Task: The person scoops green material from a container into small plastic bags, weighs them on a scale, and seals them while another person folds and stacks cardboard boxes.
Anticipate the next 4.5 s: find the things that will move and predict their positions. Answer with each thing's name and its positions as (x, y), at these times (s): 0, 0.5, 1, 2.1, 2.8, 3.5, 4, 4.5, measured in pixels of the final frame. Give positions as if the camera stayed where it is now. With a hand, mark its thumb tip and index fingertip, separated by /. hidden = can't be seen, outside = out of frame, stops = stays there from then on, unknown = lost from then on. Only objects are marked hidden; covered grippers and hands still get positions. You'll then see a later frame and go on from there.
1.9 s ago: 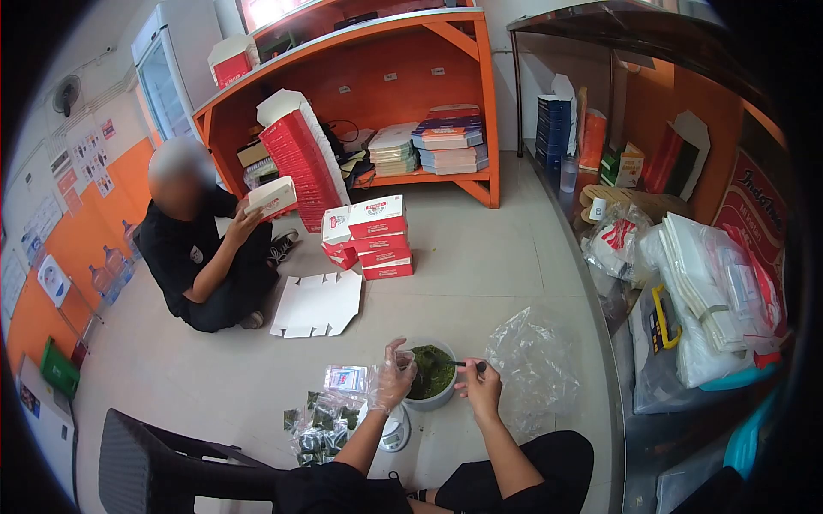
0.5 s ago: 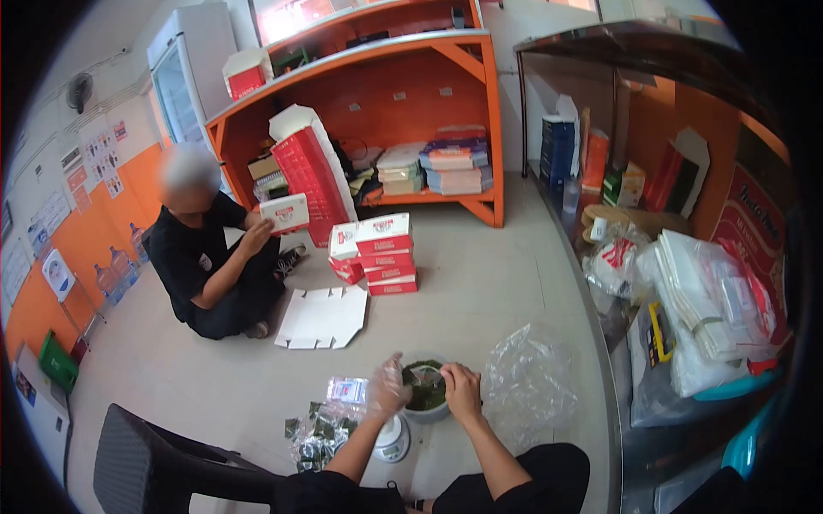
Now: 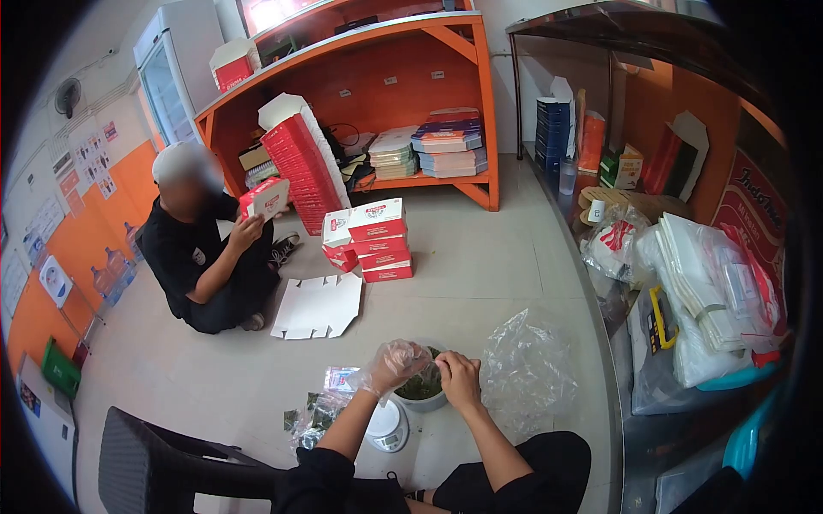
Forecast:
small zip bag of green paste: (419, 365) (421, 368) (428, 360) (429, 370) (406, 394) (386, 414) stops
left hand: (426, 360)/(422, 355) (407, 373)/(409, 365) (411, 359)/(413, 360) (396, 395)/(396, 394) (420, 486)/(420, 479) outside outside outside
right hand: (439, 361)/(440, 362) (444, 361)/(447, 360) (454, 348)/(455, 350) (423, 375)/(424, 375) (422, 361)/(426, 360) (398, 431)/(401, 430) (424, 453)/(426, 453) (422, 454)/(424, 455)

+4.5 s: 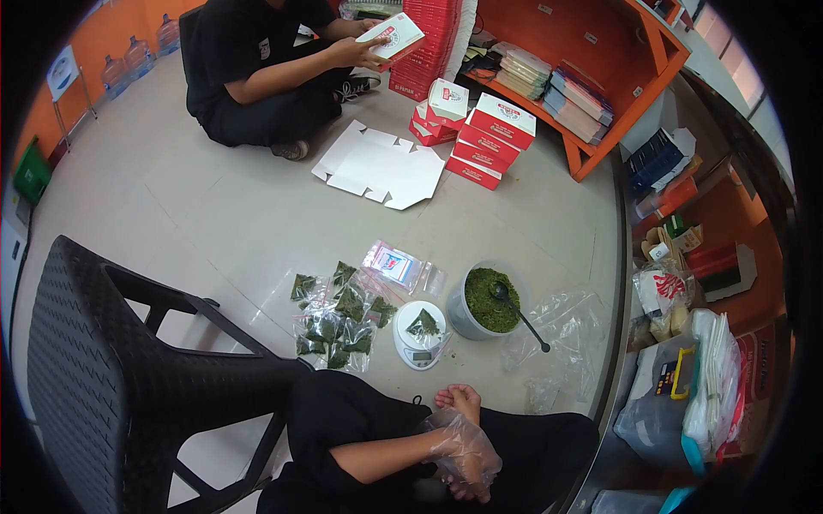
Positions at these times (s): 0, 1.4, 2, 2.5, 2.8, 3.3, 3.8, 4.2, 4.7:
small zip bag of green paste: (424, 324) (448, 345) (526, 348) (516, 341) (515, 348) (504, 346) (503, 345) (506, 349) (507, 358)
left hand: (477, 494)/(462, 500) (438, 289)/(437, 284) (518, 352)/(518, 343) (509, 342)/(511, 328) (522, 356)/(520, 344) (502, 331)/(500, 333) (501, 330)/(500, 331) (505, 332)/(504, 332) (512, 344)/(506, 343)
right hand: (450, 385)/(450, 386) (464, 342)/(471, 342) (557, 349)/(591, 319) (542, 346)/(560, 320) (535, 341)/(534, 336) (527, 345)/(527, 342) (518, 346)/(519, 344) stops

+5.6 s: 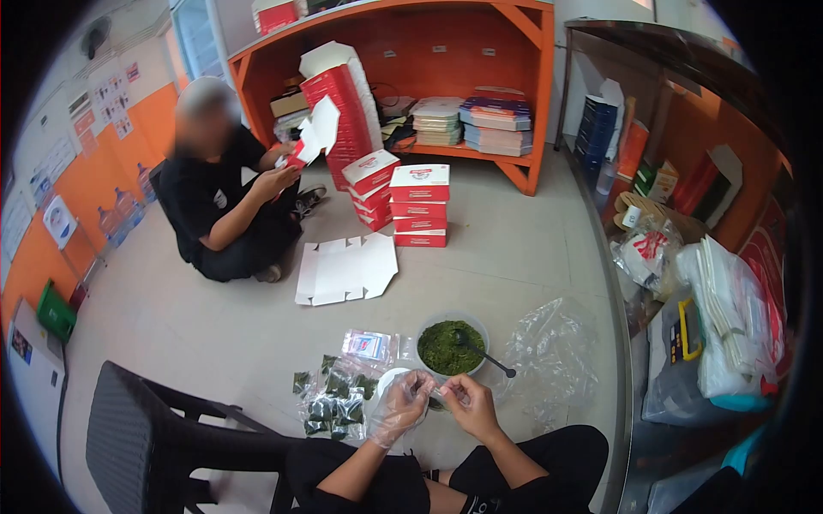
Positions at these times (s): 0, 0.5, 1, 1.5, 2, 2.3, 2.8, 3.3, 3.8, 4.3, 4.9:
small zip bag of green paste: (435, 394) (429, 391) (422, 416) (389, 402) (328, 382) (328, 382) hidden hidden hidden hidden hidden
small empty clear zip bag: hidden hidden hidden hidden hidden (384, 348) (384, 348) (385, 359) (386, 375) (415, 385) (413, 371)
left hand: (431, 384)/(430, 385) (420, 380)/(419, 382) (436, 397)/(437, 387) (383, 367)/(386, 371) (271, 354)/(279, 349) (280, 348)/(286, 343) (282, 349)/(286, 343) (302, 345)/(305, 342) (364, 357)/(376, 352) (400, 379)/(400, 376) (407, 376)/(411, 372)
right hand: (444, 390)/(448, 388) (451, 398)/(455, 397) (447, 405)/(454, 409) (424, 409)/(431, 414) (368, 391)/(375, 390) (424, 382)/(432, 392) (403, 343)/(406, 332) (395, 339)/(396, 335) (397, 381)/(394, 383) (426, 391)/(430, 389) (411, 384)/(418, 387)

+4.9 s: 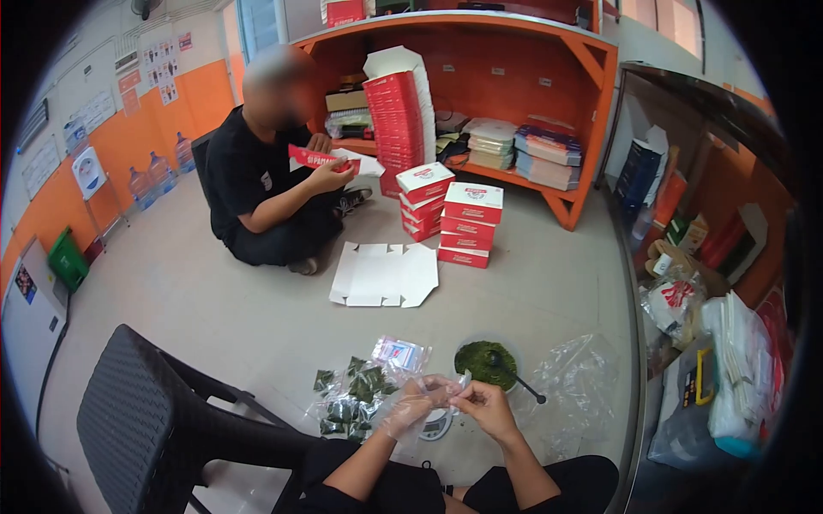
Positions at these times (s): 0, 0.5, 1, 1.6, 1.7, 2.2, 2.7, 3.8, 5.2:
small empty clear zip bag: (457, 385) (445, 389) (434, 393) (470, 431) (473, 424) (489, 431) (484, 433) (485, 413) (490, 409)
left hand: (453, 390)/(455, 386) (358, 345)/(365, 349) (430, 401)/(430, 393) (468, 429)/(461, 422) (472, 412)/(464, 402) (490, 423)/(495, 426) (490, 434)/(484, 426) (474, 402)/(471, 405) (494, 432)/(497, 401)
right hand: (454, 398)/(459, 402) (426, 366)/(425, 359) (440, 406)/(429, 385) (480, 435)/(483, 434) (484, 434)/(488, 433) (493, 427)/(497, 427) (490, 432)/(491, 433) (508, 406)/(515, 395) (503, 411)/(507, 409)

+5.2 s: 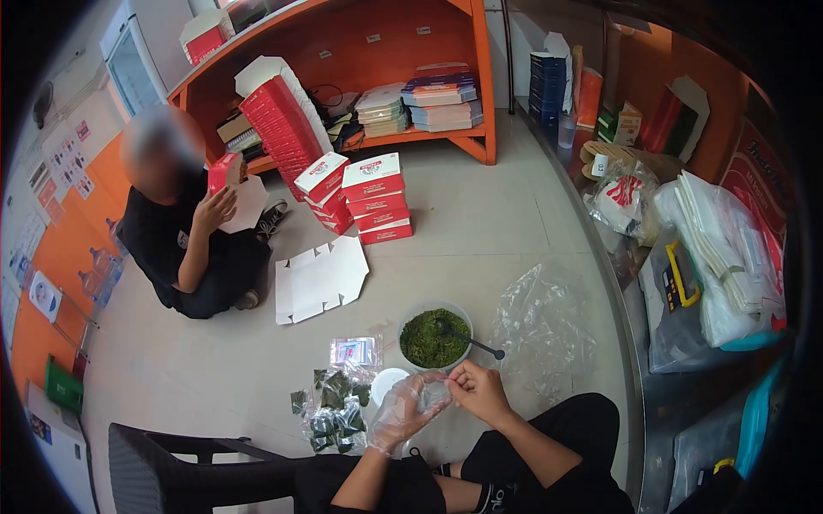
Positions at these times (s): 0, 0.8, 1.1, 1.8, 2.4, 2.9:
black long-handled spoon: (471, 341) (471, 341) (470, 339) (461, 336) (450, 350) (453, 356)
small empty clear zip bag: (437, 387) (434, 378) (383, 375) (379, 380) (372, 370) (370, 377)
left hand: (450, 409)/(440, 377) (440, 392)/(426, 389) (394, 369)/(385, 366) (376, 365)/(379, 371) (388, 368)/(366, 354) (386, 364)/(362, 362)
right hand: (451, 385)/(455, 382) (453, 372)/(458, 362) (478, 349)/(488, 341) (469, 343)/(472, 339) (460, 355)/(458, 354) (469, 351)/(463, 354)

